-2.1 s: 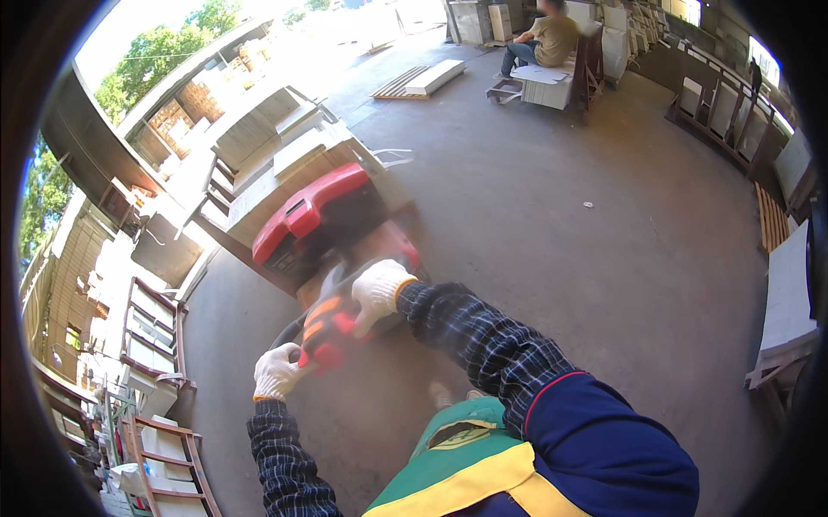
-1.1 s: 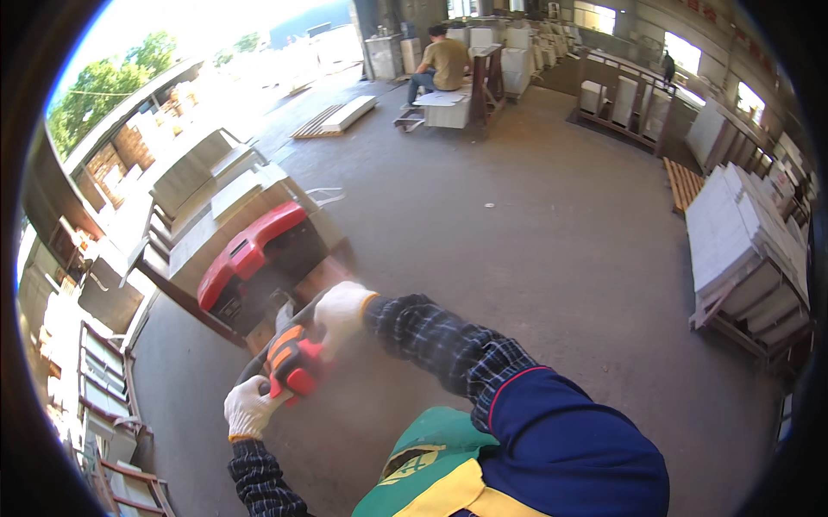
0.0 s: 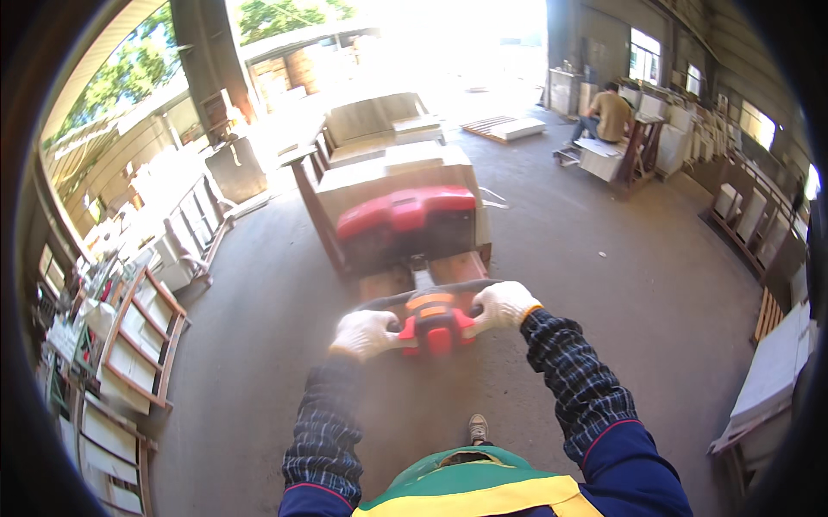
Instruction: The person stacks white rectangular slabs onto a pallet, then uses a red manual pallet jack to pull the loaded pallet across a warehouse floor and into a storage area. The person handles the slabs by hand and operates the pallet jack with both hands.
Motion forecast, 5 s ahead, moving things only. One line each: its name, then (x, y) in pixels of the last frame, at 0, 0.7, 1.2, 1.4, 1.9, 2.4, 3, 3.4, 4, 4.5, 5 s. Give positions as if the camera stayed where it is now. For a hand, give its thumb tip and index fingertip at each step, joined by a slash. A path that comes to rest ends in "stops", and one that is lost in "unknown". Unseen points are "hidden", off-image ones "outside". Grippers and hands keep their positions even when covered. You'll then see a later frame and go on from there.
red pallet jack: (414, 248) (401, 297) (404, 348) (400, 368) (383, 416) (390, 475) outside outside outside outside hidden
metal rack loaded with stone slabs: (386, 162) (354, 197) (355, 235) (347, 250) (313, 296) (313, 369) (308, 464) (273, 502) outside hidden hidden
left hand: (411, 339)/(391, 330) (420, 395)/(396, 369) (405, 440)/(382, 420) (403, 464)/(379, 435) (402, 511)/(378, 476) outside/(360, 514) outside outside outside outside unknown
right hand: (466, 336)/(481, 315) (478, 386)/(498, 362) (471, 444)/(495, 415) (469, 463)/(495, 434) (471, 503)/(504, 473) outside outside outside outside unknown

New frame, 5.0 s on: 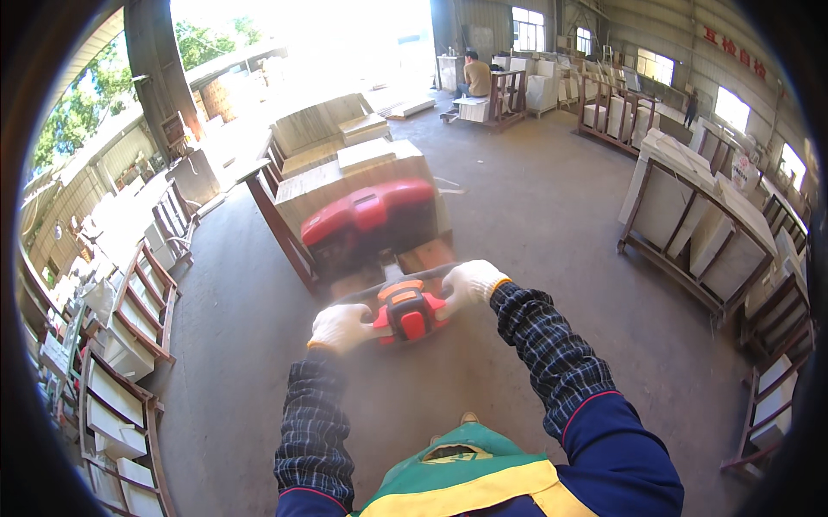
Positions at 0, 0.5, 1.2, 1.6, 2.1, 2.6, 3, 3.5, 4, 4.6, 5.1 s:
red pallet jack: (382, 249) (416, 267) (409, 319) (368, 370) (384, 405) (443, 447) (478, 480) (508, 491) (552, 513) outside hidden
metal rack loaded with stone slabs: (338, 160) (383, 170) (363, 198) (286, 259) (289, 291) (369, 321) (425, 375) (487, 403) (589, 437) hidden hidden
left hand: (390, 330)/(364, 321) (365, 371)/(343, 359) (386, 424)/(362, 406) (425, 461)/(401, 438) (449, 492)/(415, 466) outside/(406, 513) outside outside outside outside unknown
right hand: (440, 317)/(447, 290) (428, 363)/(437, 335) (459, 412)/(468, 380) (495, 431)/(512, 399) (513, 455)/(531, 422) (513, 515)/(524, 475) outside/(536, 506) outside outside outside unknown

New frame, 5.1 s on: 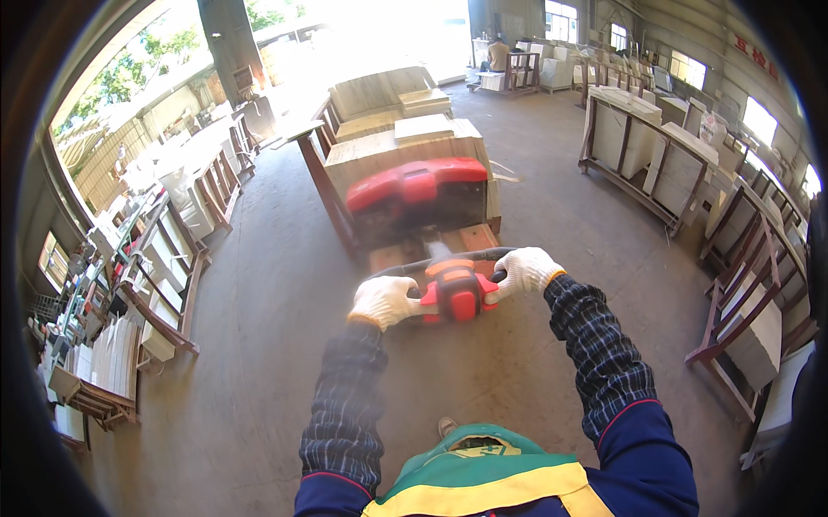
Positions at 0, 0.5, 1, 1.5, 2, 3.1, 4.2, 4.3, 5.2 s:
red pallet jack: (427, 222) (453, 249) (461, 291) (454, 343) (477, 384) (483, 499) outside outside outside
metal rack loaded with stone slabs: (395, 132) (426, 147) (436, 168) (417, 214) (453, 247) (465, 425) outside outside hidden
left hand: (437, 306)/(413, 292) (429, 349)/(404, 331) (435, 396)/(408, 374) (449, 449)/(416, 424) (423, 483)/(394, 459) outside outside outside outside
right hand: (493, 300)/(504, 278) (497, 338)/(509, 314) (501, 389)/(511, 349) (517, 436)/(531, 392) (504, 486)/(519, 447) outside/(539, 510) outside outside outside

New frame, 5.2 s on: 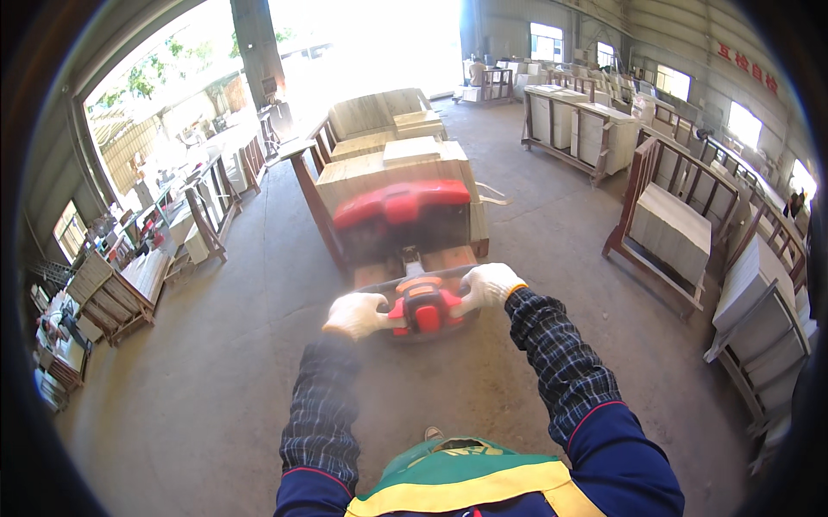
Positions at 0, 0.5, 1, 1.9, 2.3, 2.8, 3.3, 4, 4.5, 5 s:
red pallet jack: (409, 246) (419, 265) (429, 293) (451, 347) (444, 398) (428, 453) (440, 511) outside outside outside
metal rack loaded with stone slabs: (387, 153) (402, 161) (416, 172) (436, 208) (421, 260) (372, 320) (370, 422) outside outside outside
left hand: (401, 323)/(382, 311) (380, 355)/(358, 340) (383, 379)/(359, 361) (383, 453)/(360, 434) (404, 492)/(373, 469) outside/(408, 507) outside outside outside outside
right hand: (453, 317)/(466, 295) (443, 348)/(453, 329) (444, 381)/(458, 355) (460, 460)/(472, 424) (480, 492)/(490, 456) outside/(523, 477) outside outside outside outside

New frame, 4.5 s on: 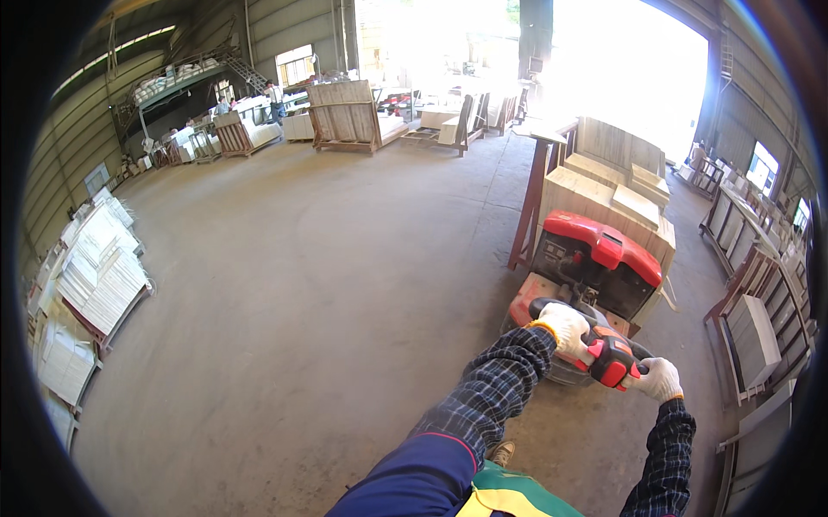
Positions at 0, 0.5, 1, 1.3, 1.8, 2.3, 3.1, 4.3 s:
red pallet jack: (590, 287) (604, 288) (639, 325) (633, 341) (600, 350) (581, 382) (553, 447) outside
metal rack loaded with stone slabs: (608, 191) (624, 195) (684, 245) (686, 262) (645, 243) (635, 268) (636, 331) (573, 495)
left hand: (587, 363)/(573, 342) (577, 355)/(568, 339) (534, 325)/(527, 311) (531, 335)/(520, 321) (533, 420)/(526, 394) (513, 457)/(509, 416) (468, 509)/(464, 467) outside
right hand: (621, 383)/(640, 376) (615, 384)/(633, 376) (582, 372)/(600, 357) (576, 375)/(593, 360) (575, 453)/(597, 438) (555, 482)/(585, 465) outside/(550, 512) outside

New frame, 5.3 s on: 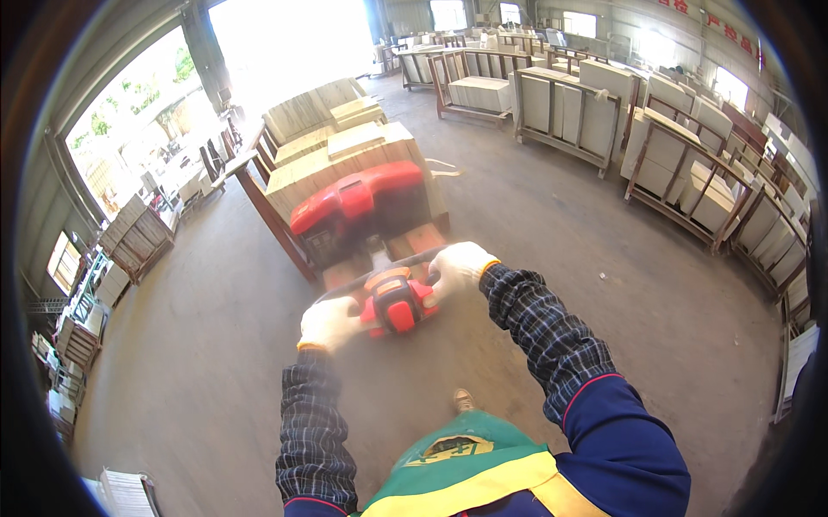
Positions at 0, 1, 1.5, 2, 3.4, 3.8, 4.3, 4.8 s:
red pallet jack: (371, 235) (406, 282) (409, 326) (416, 373) outside outside outside outside
metal rack loaded with stone slabs: (331, 149) (365, 166) (357, 199) (350, 237) (410, 461) outside outside hidden
left hand: (378, 323)/(354, 313) (396, 396)/(367, 385) (407, 433)/(373, 417) (422, 476)/(386, 456) outside outside outside outside
right hand: (430, 304)/(435, 278) (462, 375)/(465, 347) (472, 413)/(477, 376) (488, 455)/(491, 414) outside outside outside outside

